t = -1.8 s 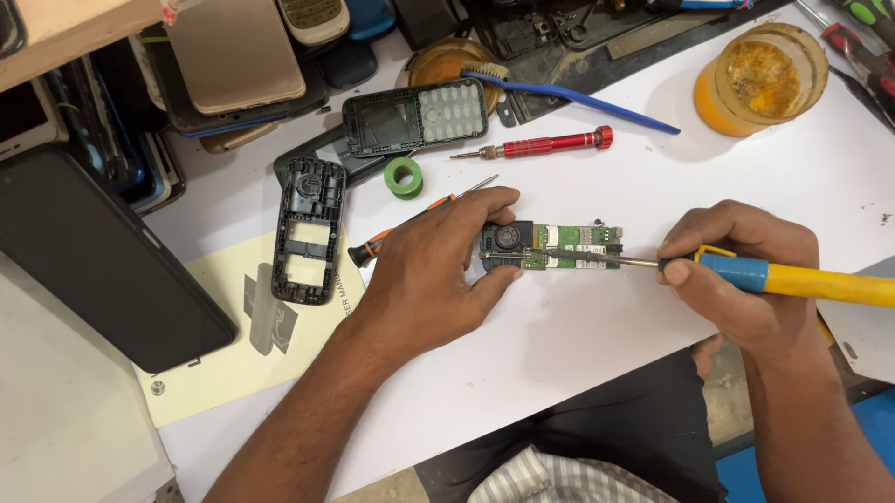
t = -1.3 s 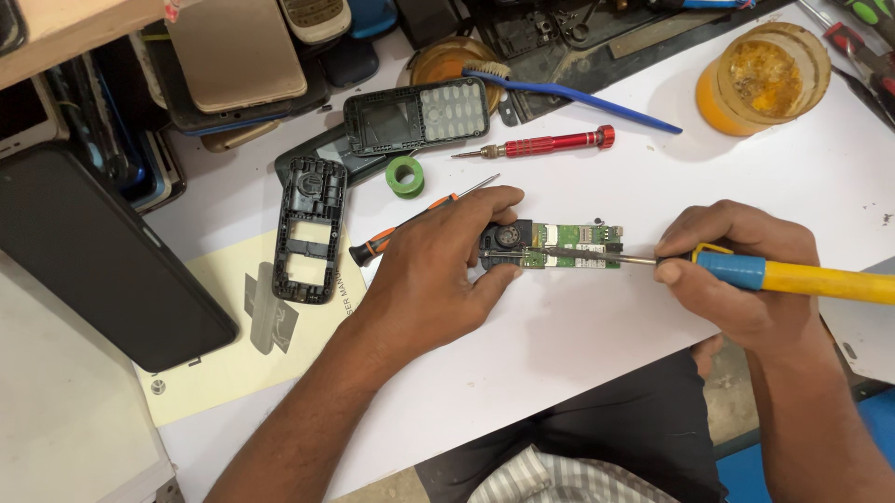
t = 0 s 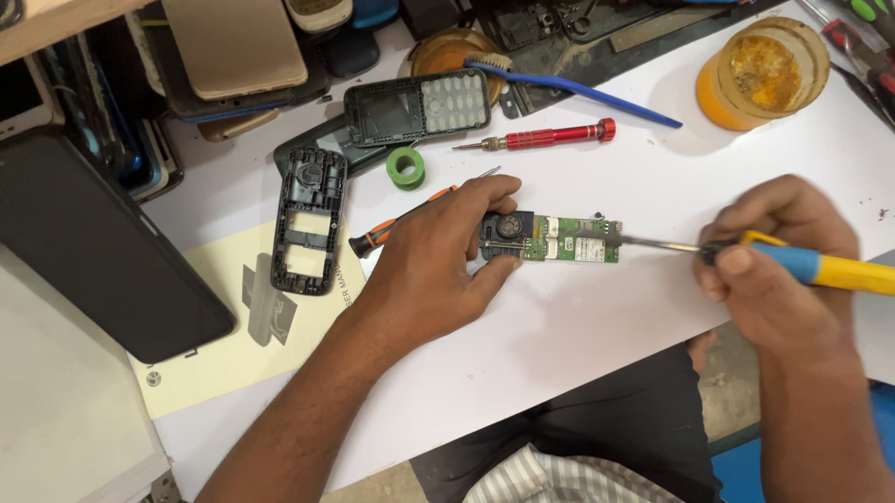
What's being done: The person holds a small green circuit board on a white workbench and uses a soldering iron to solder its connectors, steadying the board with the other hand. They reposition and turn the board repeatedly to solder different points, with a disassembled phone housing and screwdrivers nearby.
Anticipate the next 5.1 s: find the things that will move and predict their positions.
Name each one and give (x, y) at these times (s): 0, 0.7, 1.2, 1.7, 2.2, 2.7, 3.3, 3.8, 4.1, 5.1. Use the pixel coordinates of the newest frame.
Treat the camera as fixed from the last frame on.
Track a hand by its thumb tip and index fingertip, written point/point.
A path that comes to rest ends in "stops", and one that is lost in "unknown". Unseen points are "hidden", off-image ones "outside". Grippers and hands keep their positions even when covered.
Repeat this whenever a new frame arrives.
yellow and blue soldering iron: (776, 261) (765, 254) (741, 270) (725, 264) (724, 262) stops
right hand: (732, 250)/(731, 240) (750, 270)/(741, 240) (717, 290)/(714, 257) (701, 285)/(699, 250) (700, 283)/(698, 249) (695, 274)/(688, 234) (691, 274)/(684, 238) (693, 276)/(689, 240) (695, 274)/(690, 241) (692, 259)/(687, 239)

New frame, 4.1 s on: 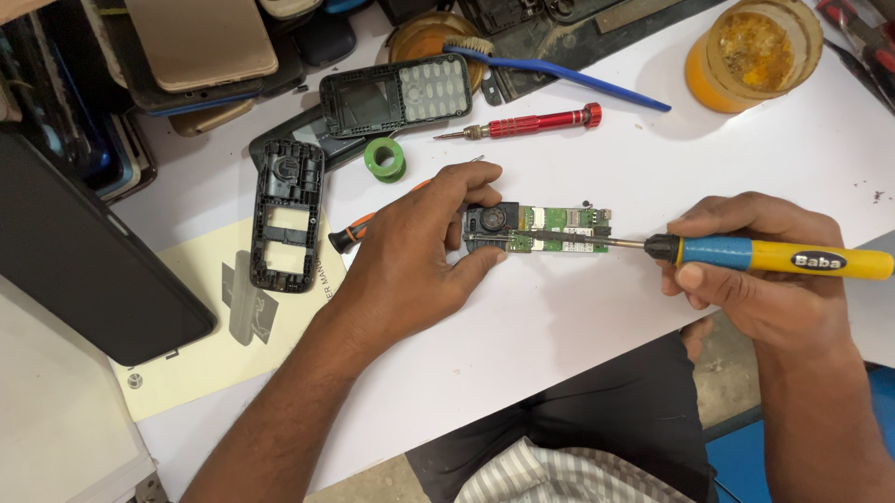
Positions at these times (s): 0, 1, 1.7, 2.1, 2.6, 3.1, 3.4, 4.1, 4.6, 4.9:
yellow and blue soldering iron: (713, 251) (711, 244) (700, 256) (728, 251) (753, 239) (761, 244) (746, 247) (722, 258) stops
right hand: (686, 263)/(681, 229) (682, 247)/(678, 227) (671, 265)/(666, 234) (706, 251)/(696, 239) (729, 246)/(714, 216) (719, 245)/(715, 221) (708, 258)/(701, 222) (688, 260)/(683, 229) stops

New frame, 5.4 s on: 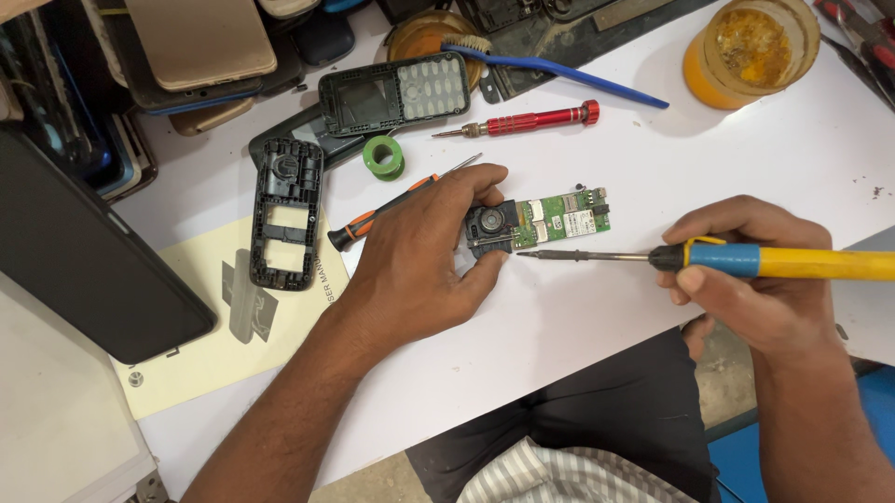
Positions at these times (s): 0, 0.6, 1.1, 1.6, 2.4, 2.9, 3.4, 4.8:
yellow and blue soldering iron: (722, 260) (743, 248) (768, 207) (711, 198) (739, 247) stops
left hand: (495, 259)/(496, 174) (494, 261)/(496, 177) (495, 261)/(497, 198) (495, 260)/(497, 196) (503, 262)/(505, 191) stops
right hand: (690, 265)/(681, 235) (708, 250)/(698, 229) (752, 211)/(747, 172) (692, 202)/(710, 152) (706, 232)/(695, 228) stops

